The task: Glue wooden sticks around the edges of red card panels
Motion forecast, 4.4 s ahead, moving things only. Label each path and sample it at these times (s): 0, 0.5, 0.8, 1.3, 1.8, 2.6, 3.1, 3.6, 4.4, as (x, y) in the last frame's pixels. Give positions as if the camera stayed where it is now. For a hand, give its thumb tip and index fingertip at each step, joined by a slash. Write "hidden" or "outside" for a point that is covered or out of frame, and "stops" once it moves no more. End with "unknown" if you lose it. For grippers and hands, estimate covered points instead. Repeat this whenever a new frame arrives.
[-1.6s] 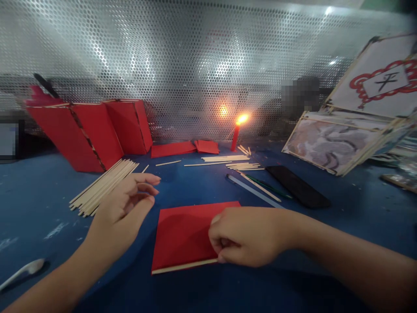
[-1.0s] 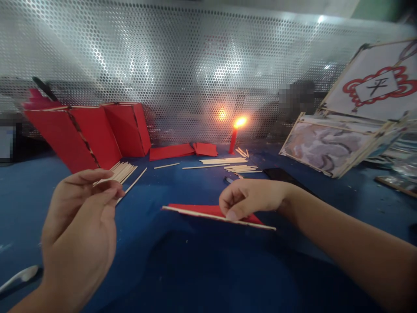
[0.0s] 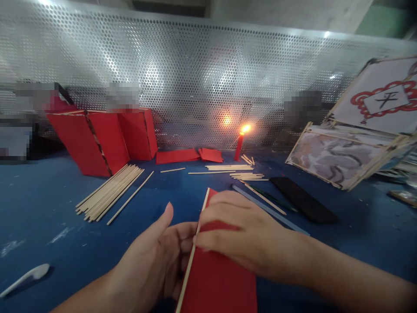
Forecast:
red card panel with wooden stick edge: (220, 265) (221, 281) (205, 266) (206, 262) (208, 257) stops
thin wooden stick: (212, 172) (212, 172) (212, 172) (212, 172) (212, 172) (212, 172) (212, 172) (211, 173) (179, 181)
left hand: (181, 201)/(218, 237) (185, 206)/(223, 255) (135, 172)/(158, 180) (186, 230)/(195, 231) (189, 260)/(195, 228) (191, 259)/(192, 232) (197, 250)/(202, 230) (193, 239)/(200, 226) (171, 205)/(174, 220)
right hand: (208, 239)/(198, 246) (201, 249)/(208, 257) (210, 216)/(208, 227) (206, 223)/(205, 229) (203, 222)/(203, 228) (207, 210)/(209, 214) (229, 165)/(223, 167) (211, 173)/(212, 168) (214, 157)/(209, 153)

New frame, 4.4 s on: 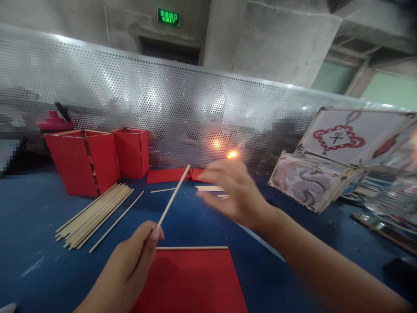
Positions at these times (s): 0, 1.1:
translucent hot glue stick: (255, 237) (249, 222)
right hand: (201, 186)/(197, 181) (236, 211)/(235, 214)

